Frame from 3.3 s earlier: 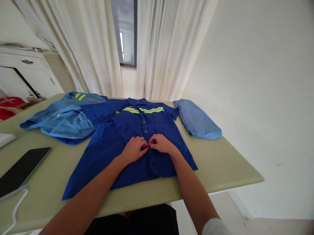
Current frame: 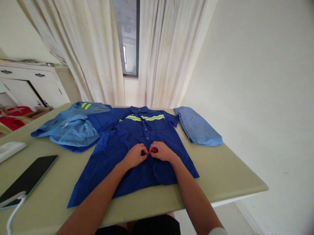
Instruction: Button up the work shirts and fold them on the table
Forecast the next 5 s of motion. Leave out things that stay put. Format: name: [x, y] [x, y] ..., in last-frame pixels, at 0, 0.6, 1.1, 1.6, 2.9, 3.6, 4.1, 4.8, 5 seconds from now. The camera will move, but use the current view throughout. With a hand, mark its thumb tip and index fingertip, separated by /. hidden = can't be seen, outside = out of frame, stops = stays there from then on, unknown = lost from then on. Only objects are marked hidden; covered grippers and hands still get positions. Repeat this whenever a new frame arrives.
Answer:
dark blue work shirt: [142, 148] [142, 148] [142, 148] [142, 150] [143, 167] [143, 158] [143, 157] [144, 159] [144, 160]
left hand: [146, 155]/[147, 155] [146, 153]/[145, 153] [149, 149]/[149, 151] [146, 150]/[149, 146] [149, 168]/[150, 166] [132, 126]/[131, 123] [122, 121]/[117, 113] [115, 119]/[116, 115] [111, 119]/[113, 117]
right hand: [152, 155]/[150, 154] [148, 152]/[148, 152] [153, 145]/[153, 142] [157, 144]/[156, 143] [142, 144]/[146, 135] [161, 124]/[165, 123] [163, 124]/[165, 120] [171, 124]/[170, 123] [173, 126]/[171, 124]

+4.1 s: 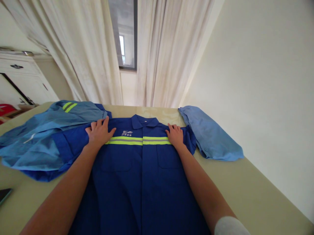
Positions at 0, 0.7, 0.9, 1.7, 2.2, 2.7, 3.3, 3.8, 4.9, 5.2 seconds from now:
dark blue work shirt: [141, 175] [143, 178] [143, 180] [143, 180] [141, 183] [140, 184] [141, 184] [137, 190] [138, 187] [139, 189]
left hand: [115, 127]/[108, 117] [105, 124]/[107, 120] [99, 126]/[104, 122] unknown
right hand: [167, 130]/[169, 124] [176, 130]/[175, 128] [179, 132]/[177, 129] [153, 136]/[149, 133] [149, 141]/[148, 139] [145, 143]/[145, 138] [145, 143]/[146, 138] [144, 142]/[146, 137] [147, 142]/[144, 139] [145, 141]/[146, 137]

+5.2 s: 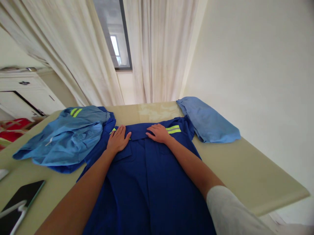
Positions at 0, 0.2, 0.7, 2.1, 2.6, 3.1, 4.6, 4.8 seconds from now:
dark blue work shirt: [146, 175] [146, 175] [146, 174] [140, 169] [140, 169] [145, 172] [137, 202] [138, 208]
left hand: [129, 133]/[125, 127] [130, 133]/[125, 127] [129, 133]/[124, 127] [181, 132]/[178, 125] unknown
right hand: [146, 134]/[147, 130] [160, 123]/[160, 121] [191, 129]/[191, 126] [195, 131]/[197, 125] [176, 144]/[163, 136] [179, 139]/[170, 133] outside/[218, 223] outside

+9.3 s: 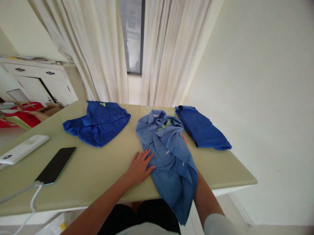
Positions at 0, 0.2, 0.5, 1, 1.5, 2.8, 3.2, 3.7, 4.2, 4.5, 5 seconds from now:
light blue work shirt: [169, 157] [162, 159] [146, 162] [145, 158] [150, 172] [146, 159] [146, 161] [147, 160] [146, 161] stops
left hand: [154, 165]/[153, 154] [144, 158]/[143, 152] [125, 146]/[127, 143] [147, 146]/[149, 145] [176, 191]/[178, 186] [110, 127]/[97, 122] [144, 142]/[144, 136] [143, 142]/[145, 137] [152, 150]/[159, 148] [149, 144]/[151, 138] [149, 135]/[150, 133]

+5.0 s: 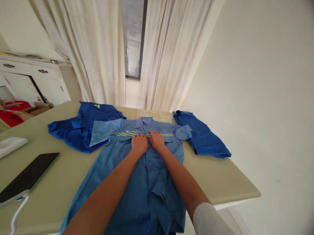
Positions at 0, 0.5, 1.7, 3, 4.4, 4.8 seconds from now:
left hand: [145, 141]/[146, 139] [147, 137]/[148, 132] [146, 138]/[153, 131] [146, 138]/[152, 130] [147, 139]/[154, 130] [146, 139]/[152, 132]

